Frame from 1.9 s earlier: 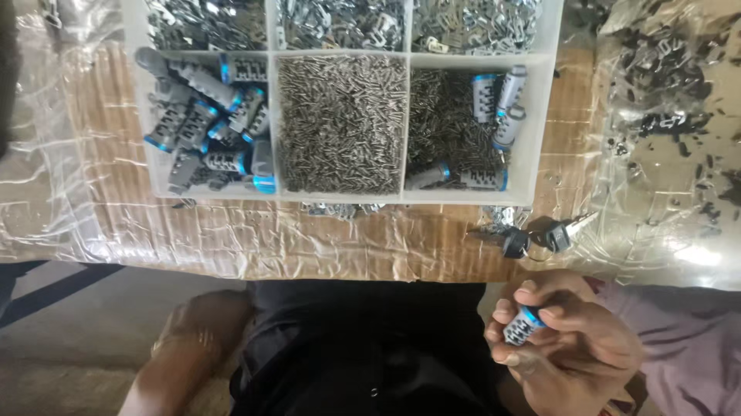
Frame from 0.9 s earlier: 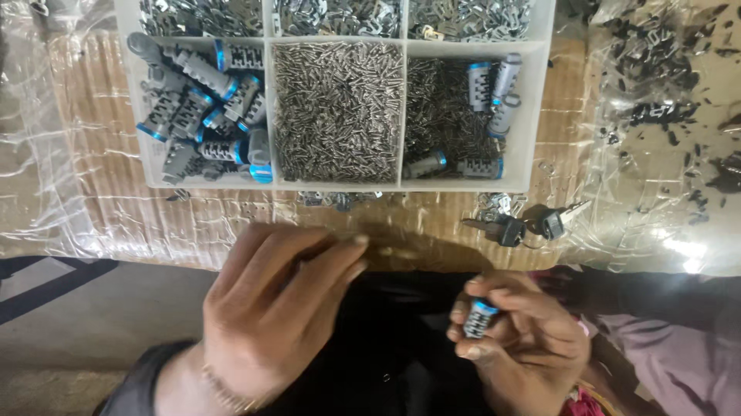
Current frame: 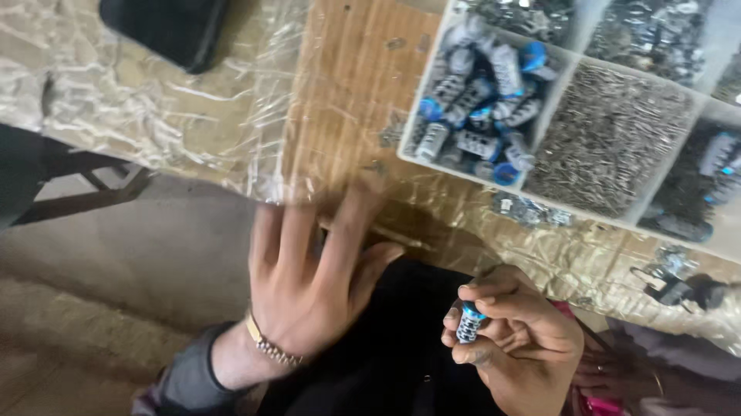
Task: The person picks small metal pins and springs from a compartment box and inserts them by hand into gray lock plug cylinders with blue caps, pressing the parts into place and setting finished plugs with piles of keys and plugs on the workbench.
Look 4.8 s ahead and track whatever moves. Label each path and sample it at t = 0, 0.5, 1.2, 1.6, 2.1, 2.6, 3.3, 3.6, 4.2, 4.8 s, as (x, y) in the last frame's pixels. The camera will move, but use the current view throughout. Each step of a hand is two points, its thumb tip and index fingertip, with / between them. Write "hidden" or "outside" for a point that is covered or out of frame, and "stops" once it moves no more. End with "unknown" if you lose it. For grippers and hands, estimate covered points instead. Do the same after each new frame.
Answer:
gray lock plug with blue cap: (470, 321) (518, 342) (565, 362) (547, 371) (556, 379) (525, 353) (592, 381) (558, 361) (516, 340) (558, 343)
left hand: (377, 242)/(360, 200) (495, 362)/(506, 352) (544, 312)/(566, 278) (530, 288)/(554, 236) (467, 307)/(486, 300) (514, 362)/(551, 357) (557, 329)/(613, 308) (527, 335)/(563, 321) (504, 334)/(521, 302) (459, 270)/(481, 262)
right hand: (451, 341)/(470, 302) (505, 364)/(532, 330) (546, 386)/(586, 352) (531, 392)/(570, 368) (535, 394)/(575, 364) (517, 375)/(543, 337) (568, 397)/(618, 373) (544, 377)/(582, 345) (501, 368)/(533, 335) (547, 367)/(586, 320)

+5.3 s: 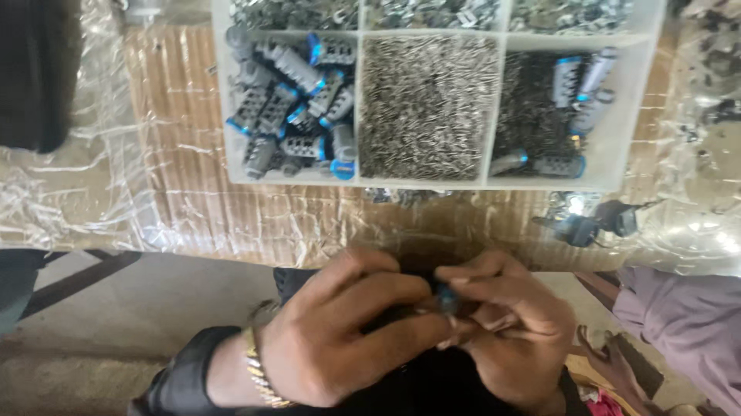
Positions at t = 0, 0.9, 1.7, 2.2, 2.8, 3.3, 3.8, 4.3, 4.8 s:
gray lock plug with blue cap: (447, 303) (566, 341) (474, 302) (579, 326) (432, 308) hidden hidden hidden hidden
pair of black-headed keys on a ring: (596, 224) (596, 224) (596, 224) (596, 224) (364, 296) hidden hidden hidden hidden
gray lock plug with blue cap: (509, 162) (509, 162) (509, 162) (509, 162) hidden hidden (632, 75) (526, 64) (501, 111)
left hand: (405, 332)/(424, 320) (468, 280)/(491, 238) (455, 331)/(468, 313) (526, 317)/(555, 289) (406, 326)/(388, 302) (320, 216)/(318, 194) (430, 118)/(434, 100) (447, 107)/(429, 92) (465, 123)/(459, 84)
right hand: (441, 324)/(454, 283) (546, 363)/(591, 322) (473, 322)/(492, 290) (599, 349)/(610, 310) (471, 312)/(458, 303) (578, 165)/(559, 141) (627, 104)/(635, 46) (511, 120)/(529, 49) (494, 138)/(529, 77)

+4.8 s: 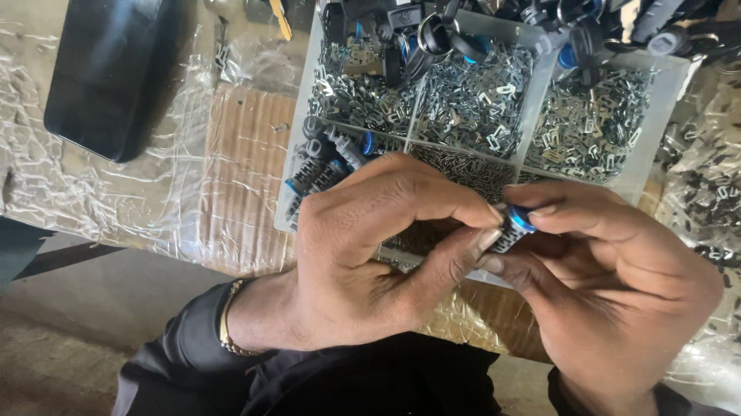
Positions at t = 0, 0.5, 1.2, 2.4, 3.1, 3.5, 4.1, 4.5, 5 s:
gray lock plug with blue cap: (511, 229) (510, 236) (504, 230) (509, 227) (529, 215) (518, 229) (514, 240) (501, 242) (519, 211)
left hand: (480, 238)/(481, 212) (472, 245)/(469, 226) (505, 233)/(474, 217) (477, 245)/(452, 230) (455, 202)/(470, 185) (481, 237)/(461, 209) (485, 247)/(459, 234) (451, 226)/(439, 210) (450, 204)/(450, 191)
right hand: (501, 244)/(538, 205) (512, 249)/(541, 214) (502, 238)/(530, 217) (511, 238)/(543, 207) (509, 224)/(553, 200) (508, 244)/(551, 210) (502, 248)/(541, 222) (476, 251)/(518, 216) (503, 227)/(545, 184)

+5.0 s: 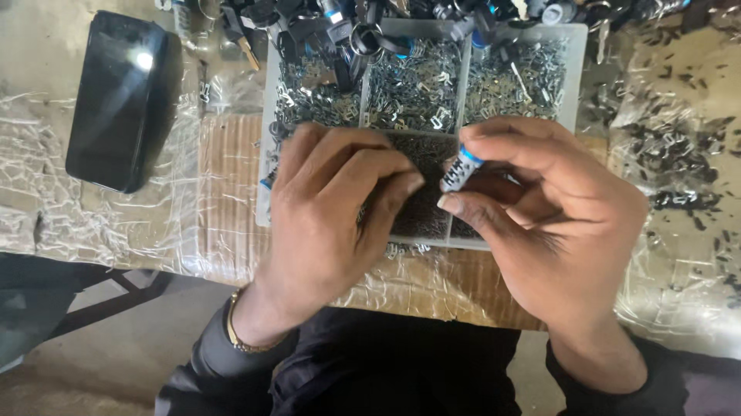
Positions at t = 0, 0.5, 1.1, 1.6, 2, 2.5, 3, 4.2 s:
gray lock plug with blue cap: (461, 169) (460, 198) (462, 178) (584, 394) (554, 385) (672, 404) (635, 306) (422, 362)
pair of black-headed keys on a ring: hidden hidden hidden hidden hidden (511, 398) (574, 279) (574, 279)
left hand: (407, 177)/(401, 163) (437, 199)/(423, 189) (377, 189)/(362, 179) outside unknown
right hand: (457, 190)/(480, 143) (457, 205)/(482, 173) (459, 197)/(481, 148) (559, 415)/(609, 397) (534, 405)/(576, 387) (637, 401)/(691, 368) (603, 327)/(662, 312) (426, 358)/(413, 317)

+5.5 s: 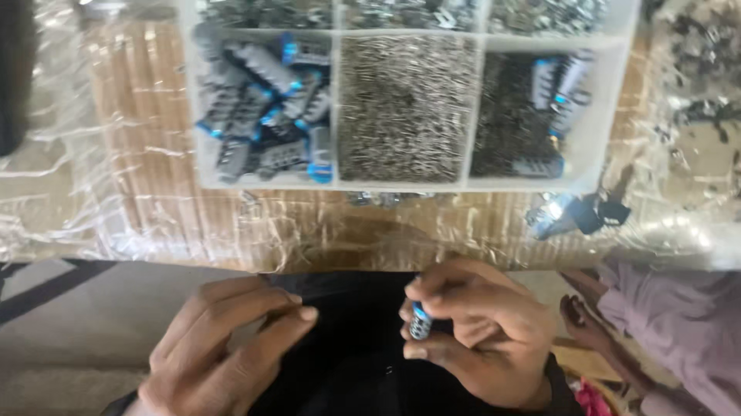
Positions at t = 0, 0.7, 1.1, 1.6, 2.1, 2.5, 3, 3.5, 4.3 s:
gray lock plug with blue cap: (420, 321) (481, 309) (458, 318) (496, 341) (479, 323) (469, 317) (454, 310) (520, 321) (495, 317)
left hand: (290, 297)/(307, 282) (459, 335)/(488, 318) (424, 293)/(414, 255) (409, 268)/(403, 215) (410, 269)/(411, 212) (356, 283)/(368, 264) (437, 320)/(449, 301) (497, 297)/(528, 248) (375, 271)/(394, 260)
right hand: (418, 346)/(435, 300) (464, 338)/(490, 302) (447, 343)/(463, 300) (472, 353)/(500, 311) (464, 347)/(493, 307) (459, 338)/(484, 296) (445, 329)/(464, 291) (494, 344)/(524, 307) (484, 341)/(512, 295)

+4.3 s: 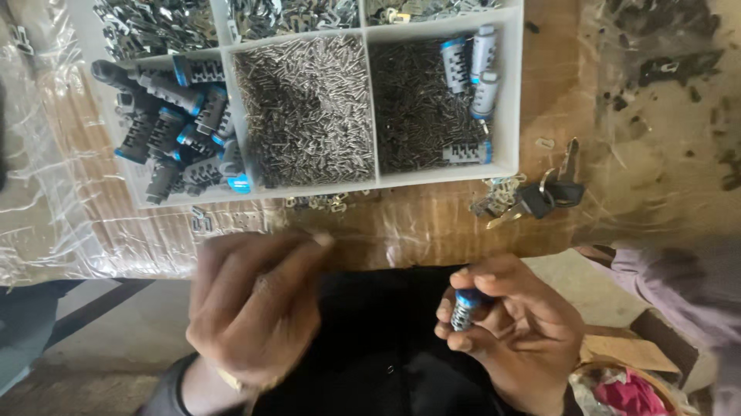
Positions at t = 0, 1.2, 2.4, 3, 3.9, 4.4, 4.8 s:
gray lock plug with blue cap: (464, 310) (410, 294) (372, 293) (401, 290) (388, 295) (603, 296) (645, 260)
pair of black-headed keys on a ring: (545, 196) (545, 196) (545, 196) (545, 196) (545, 196) (558, 190) (417, 249)
left hand: (334, 271)/(343, 258) (271, 275)/(270, 256) (251, 298)/(238, 292) (352, 324)/(348, 314) (334, 329)/(321, 321) (506, 247)/(528, 204) (535, 238)/(534, 215)
right hand: (456, 335)/(479, 286) (405, 321)/(419, 270) (371, 316)/(376, 273) (397, 309)/(406, 266) (387, 318)/(395, 275) (603, 307)/(604, 285) (628, 276)/(656, 261)

